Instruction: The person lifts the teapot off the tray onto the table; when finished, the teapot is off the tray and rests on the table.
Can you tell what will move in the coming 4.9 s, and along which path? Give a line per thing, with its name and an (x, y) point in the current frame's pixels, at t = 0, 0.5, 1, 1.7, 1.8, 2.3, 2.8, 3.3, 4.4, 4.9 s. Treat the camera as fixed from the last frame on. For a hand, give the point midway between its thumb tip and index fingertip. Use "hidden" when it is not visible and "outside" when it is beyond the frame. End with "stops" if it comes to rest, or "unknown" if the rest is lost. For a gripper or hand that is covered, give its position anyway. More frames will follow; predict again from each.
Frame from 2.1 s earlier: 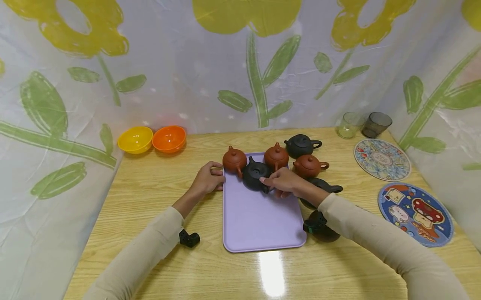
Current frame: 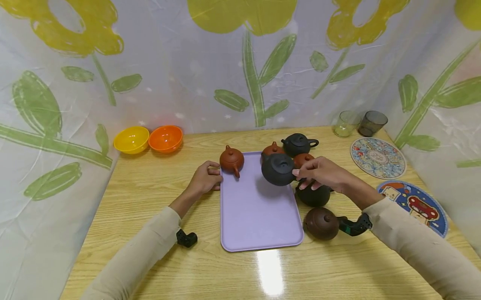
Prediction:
black clay teapot: (278, 168) (299, 155) (317, 150) (337, 146) (337, 147) (335, 152) stops
right hand: (288, 176) (309, 162) (326, 154) (342, 143) (342, 144) (339, 149) (339, 150) (340, 152) (306, 142) (265, 157)

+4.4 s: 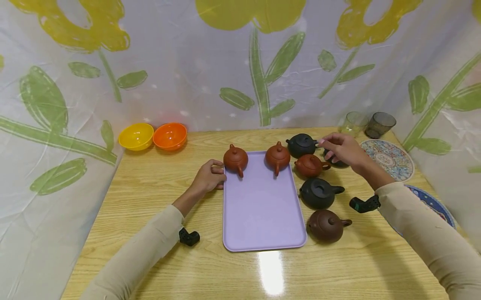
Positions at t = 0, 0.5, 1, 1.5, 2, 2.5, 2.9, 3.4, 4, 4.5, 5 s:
red clay teapot: (235, 159) (235, 159) (235, 159) (235, 159) (236, 159) (241, 157) (254, 155) (282, 155) (315, 164) (341, 167) (347, 174)
right hand: (312, 142) (270, 157) (241, 166) (233, 171) (236, 168) (244, 164) (261, 162) (293, 161) (327, 166) (351, 168) (355, 174)

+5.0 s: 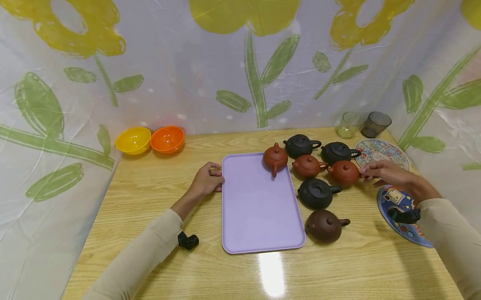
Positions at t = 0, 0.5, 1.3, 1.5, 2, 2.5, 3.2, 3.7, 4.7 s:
red clay teapot: (275, 157) (275, 157) (275, 157) (275, 157) (275, 157) (273, 157) (268, 159) stops
right hand: (352, 174) (350, 174) (352, 169) (351, 161) (310, 156) (276, 152) (264, 151) (269, 159) (267, 170)

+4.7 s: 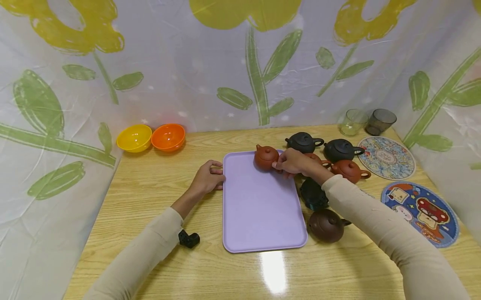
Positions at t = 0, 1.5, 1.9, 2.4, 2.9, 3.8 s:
red clay teapot: (267, 157) (274, 163) (286, 167) (310, 171) (336, 184) (363, 199)
right hand: (269, 168) (283, 170) (295, 174) (321, 181) (349, 191) (376, 205)

